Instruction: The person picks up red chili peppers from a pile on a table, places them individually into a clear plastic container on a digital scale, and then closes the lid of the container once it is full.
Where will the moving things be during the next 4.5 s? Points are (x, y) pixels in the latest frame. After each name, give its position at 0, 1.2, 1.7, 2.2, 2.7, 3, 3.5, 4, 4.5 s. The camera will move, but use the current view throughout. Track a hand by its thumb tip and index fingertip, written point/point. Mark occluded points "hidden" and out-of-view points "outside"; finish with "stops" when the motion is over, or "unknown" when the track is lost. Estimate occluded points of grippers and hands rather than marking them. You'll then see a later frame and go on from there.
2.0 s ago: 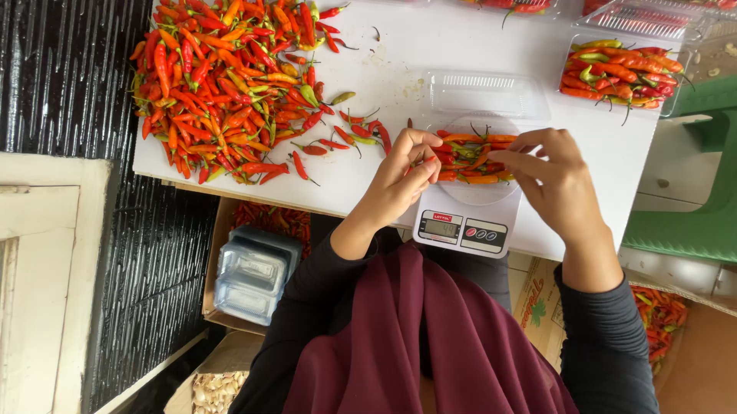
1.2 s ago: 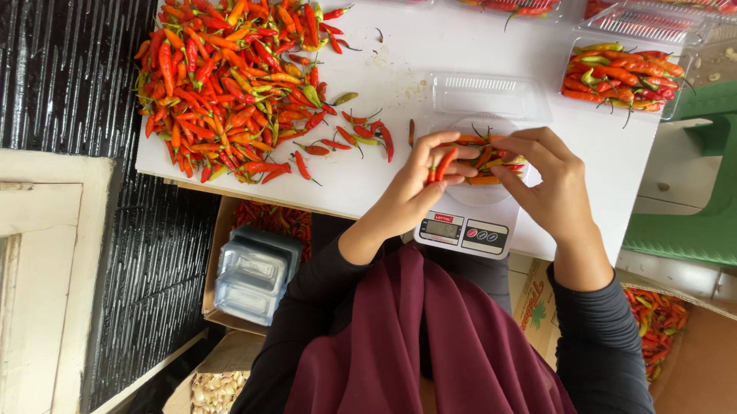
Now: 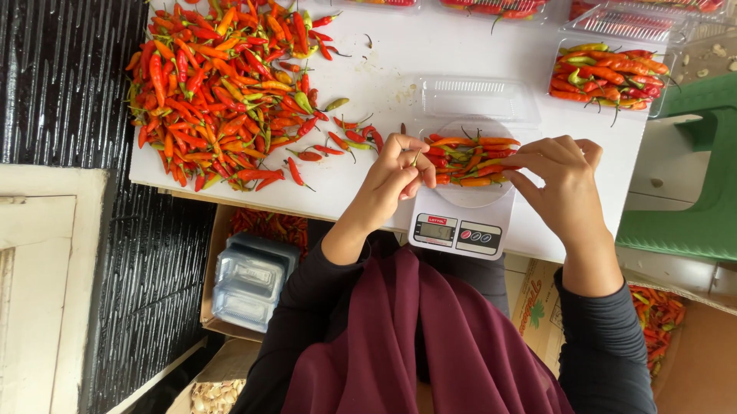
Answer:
slender red chili pepper: (493, 169) (508, 167) (479, 177) (474, 179) hidden hidden hidden hidden hidden
yellow-green chili pepper: (358, 145) (358, 145) (358, 145) (358, 145) (358, 145) (358, 145) (350, 137) (342, 128) (342, 146)
left hand: (413, 170)/(423, 154) (453, 174)/(458, 160) (430, 170)/(437, 161) (422, 170)/(427, 162) (336, 162)/(338, 150) (308, 173)/(304, 159) (317, 177)/(312, 161) (303, 169)/(297, 153) (289, 173)/(280, 158)
right hand: (505, 168)/(505, 163) (525, 169)/(536, 159) (498, 178)/(491, 170) (509, 180)/(491, 181) (430, 193)/(419, 186) (372, 140)/(365, 131) (364, 140)/(354, 130) (351, 124)/(343, 119) (333, 143)/(324, 136)

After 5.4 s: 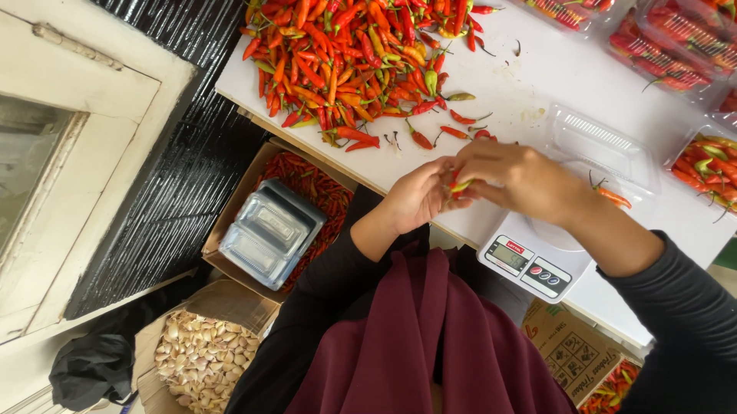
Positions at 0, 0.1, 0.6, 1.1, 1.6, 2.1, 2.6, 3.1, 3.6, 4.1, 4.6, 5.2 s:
yellow-green chili pepper: (461, 186) (461, 193) (450, 167) (415, 168) (418, 161) (495, 181) (534, 202) (524, 211) (561, 197) (606, 180) (598, 166) (596, 174)
small bunch of red chili peppers: (454, 184) (459, 198) (446, 177) (411, 165) (411, 163) (492, 174) (531, 196) (521, 199) (595, 196) (585, 168) (578, 156) (576, 161)
orange-red chili pepper: hidden hidden hidden (450, 134) (444, 136) (628, 206) (611, 228) (599, 236) hidden hidden hidden hidden
left hand: (445, 163)/(473, 162) (445, 156)/(480, 172) (439, 161)/(462, 153) (404, 155)/(421, 147) (406, 154)/(415, 138) (491, 171)/(506, 158) (529, 195)/(542, 176) (523, 197)/(533, 187) (614, 210)/(627, 200) (602, 190)/(597, 178) (590, 175)/(598, 161) (589, 181)/(600, 169)
right hand: (462, 185)/(456, 182) (462, 191)/(457, 189) (485, 150)/(482, 131) (463, 136)/(459, 128) (459, 148)/(454, 131) (636, 215)/(642, 209) (620, 240)/(634, 240) (627, 243)/(622, 236) (620, 222)/(643, 208) (649, 216)/(640, 194) (577, 217)/(581, 200) (576, 210)/(563, 210)

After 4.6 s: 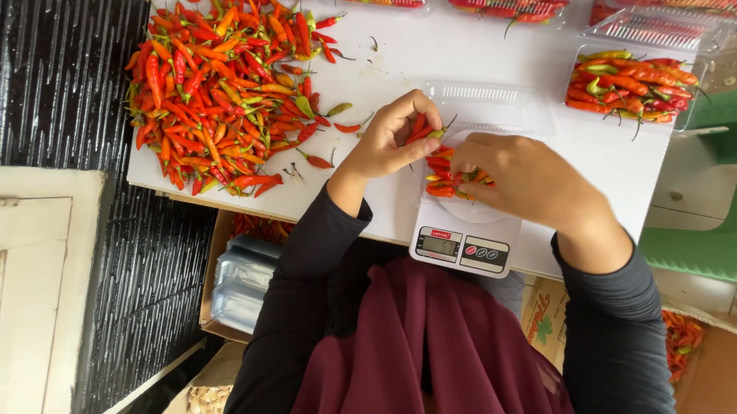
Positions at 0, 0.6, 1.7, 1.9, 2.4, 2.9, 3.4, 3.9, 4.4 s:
yellow-green chili pepper: (435, 135) (437, 142) (461, 158) (458, 171) (441, 177) stops
long orange-red chili pepper: hidden hidden hidden hidden (436, 127) (442, 138) (485, 109) (496, 157) (485, 164)
left hand: (439, 144)/(442, 127) (442, 149)/(446, 135) (437, 132)/(437, 128) (433, 130)/(439, 125) (432, 133)/(447, 124) (447, 147)/(444, 109) (441, 141)/(447, 130) stops
right hand: (461, 186)/(457, 168) (461, 178)/(450, 183) (482, 162)/(484, 160) (480, 172)/(483, 172) (459, 177)/(458, 174) (452, 143)/(446, 125) (497, 100)/(503, 79) (484, 161)/(469, 158) (478, 167)/(470, 171)

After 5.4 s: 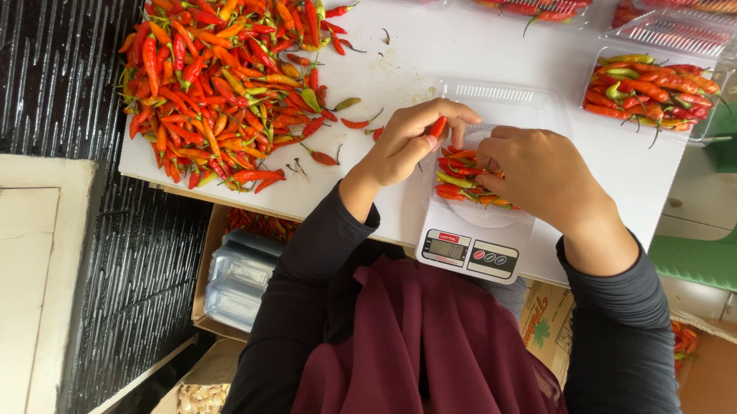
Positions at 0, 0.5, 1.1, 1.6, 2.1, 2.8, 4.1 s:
small bunch of red chili peppers: (436, 128) (451, 127) (469, 152) (514, 162) hidden hidden hidden
left hand: (436, 137)/(475, 124) (454, 136)/(484, 107) (472, 169)/(474, 98) (464, 138)/(471, 133) (455, 130)/(465, 130) (408, 128)/(418, 127) (237, 165)/(251, 151)
right hand: (483, 175)/(488, 168) (481, 157)/(491, 152) (473, 151)/(466, 144) (504, 168)/(501, 161) (485, 172)/(484, 166) (469, 184)/(463, 155) (317, 129)/(295, 111)

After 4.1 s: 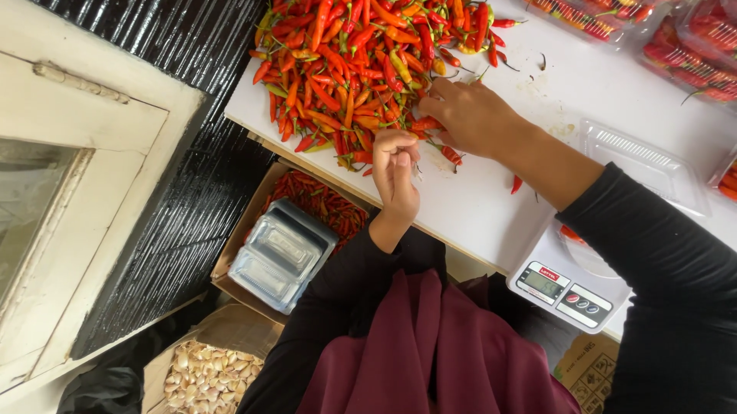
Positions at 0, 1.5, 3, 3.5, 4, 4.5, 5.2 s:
handful of red and orange chili peppers: hidden (486, 91) (462, 79) (445, 105) (450, 110) (574, 162) outside
short orange-red chili with green stem: hidden hidden hidden hidden hidden (542, 201) (683, 199)
left hand: (400, 155)/(414, 145) (403, 156)/(417, 148) (402, 156)/(417, 149) (401, 157)/(418, 149) (405, 156)/(421, 151) (555, 227)/(538, 165) (681, 222)/(717, 193)
right hand: (437, 134)/(424, 111) (484, 101)/(468, 84) (454, 86)/(447, 65) (435, 125)/(435, 94) (444, 124)/(451, 111) (547, 179)/(552, 166) (689, 214)/(716, 216)

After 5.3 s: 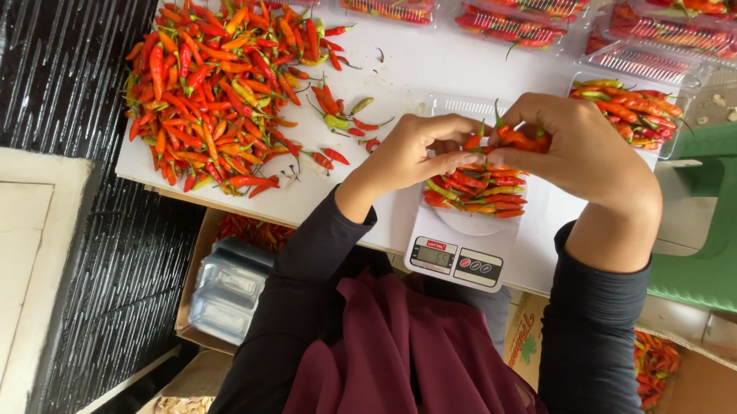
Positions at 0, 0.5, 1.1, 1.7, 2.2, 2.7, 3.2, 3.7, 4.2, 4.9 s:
handful of red and orange chili peppers: (521, 139) (508, 145) (498, 142) (482, 154) (484, 157) (482, 158) (480, 154) (514, 147) (513, 169) (507, 177)
short orange-red chili with green stem: (472, 141) (441, 143) (422, 121) (421, 121) stops
plump red chili pepper: hidden (455, 161) (445, 150) stops
left hand: (476, 163)/(487, 135) (457, 154)/(466, 145) (443, 132)/(450, 129) stops
right hand: (491, 157)/(516, 147) (489, 159)/(498, 149) (485, 152)/(500, 154) (473, 165)/(473, 173) (467, 171)/(472, 161) (477, 167)/(482, 165) (474, 163)/(475, 157) (499, 160)/(505, 152) (510, 176)/(504, 182) (505, 187)/(506, 188)

